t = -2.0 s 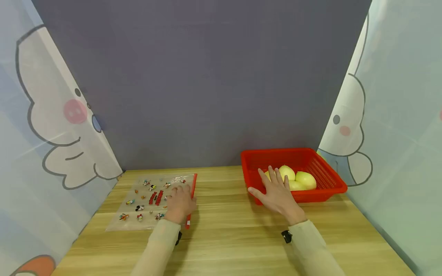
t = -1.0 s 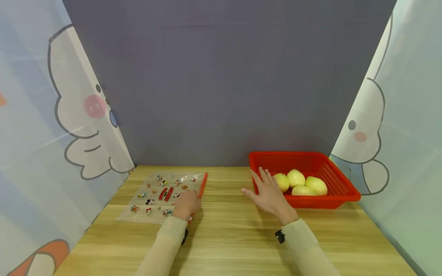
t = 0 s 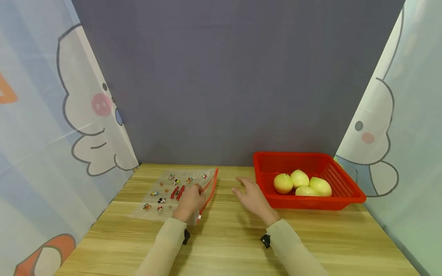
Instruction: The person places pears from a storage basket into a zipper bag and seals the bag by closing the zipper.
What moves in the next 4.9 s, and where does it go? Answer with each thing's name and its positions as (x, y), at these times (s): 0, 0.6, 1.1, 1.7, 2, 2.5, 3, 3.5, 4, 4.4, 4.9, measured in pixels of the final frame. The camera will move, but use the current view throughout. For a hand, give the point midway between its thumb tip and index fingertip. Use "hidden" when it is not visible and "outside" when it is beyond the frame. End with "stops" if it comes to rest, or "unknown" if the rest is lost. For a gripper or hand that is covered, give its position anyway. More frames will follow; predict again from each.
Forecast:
clear cartoon-print zipper bag with red zip: (176, 195) (184, 195) (189, 194) (195, 195) (205, 191) (217, 184) (216, 180) (215, 182) (215, 187) (218, 191) (221, 195)
left hand: (200, 199) (210, 195) (215, 195) (220, 192) (221, 183) (211, 174) (196, 168) (197, 165) (201, 166) (203, 167) (216, 167)
right hand: (233, 186) (227, 189) (224, 192) (228, 192) (233, 191) (236, 186) (242, 183) (245, 185) (249, 184) (255, 184) (256, 180)

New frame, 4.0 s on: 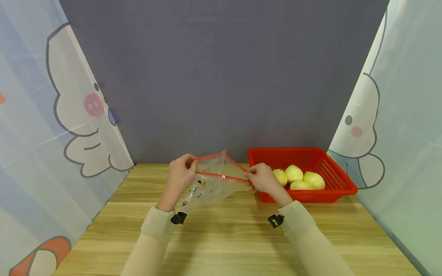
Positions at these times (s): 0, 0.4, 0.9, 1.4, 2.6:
clear cartoon-print zipper bag with red zip: (211, 183) (213, 187) (217, 191) (218, 192) (215, 194)
left hand: (196, 163) (199, 164) (211, 164) (214, 166) (212, 170)
right hand: (244, 180) (250, 180) (251, 176) (260, 172) (284, 172)

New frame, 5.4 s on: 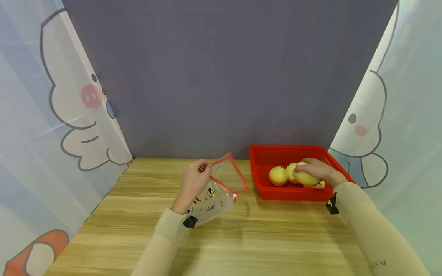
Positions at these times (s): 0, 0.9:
yellow pear: (306, 175) (289, 169)
right hand: (298, 169) (284, 163)

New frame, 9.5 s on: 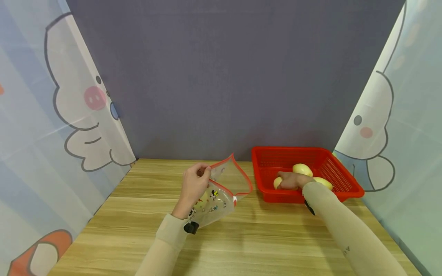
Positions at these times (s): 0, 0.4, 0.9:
right hand: (279, 186) (277, 179) (277, 177)

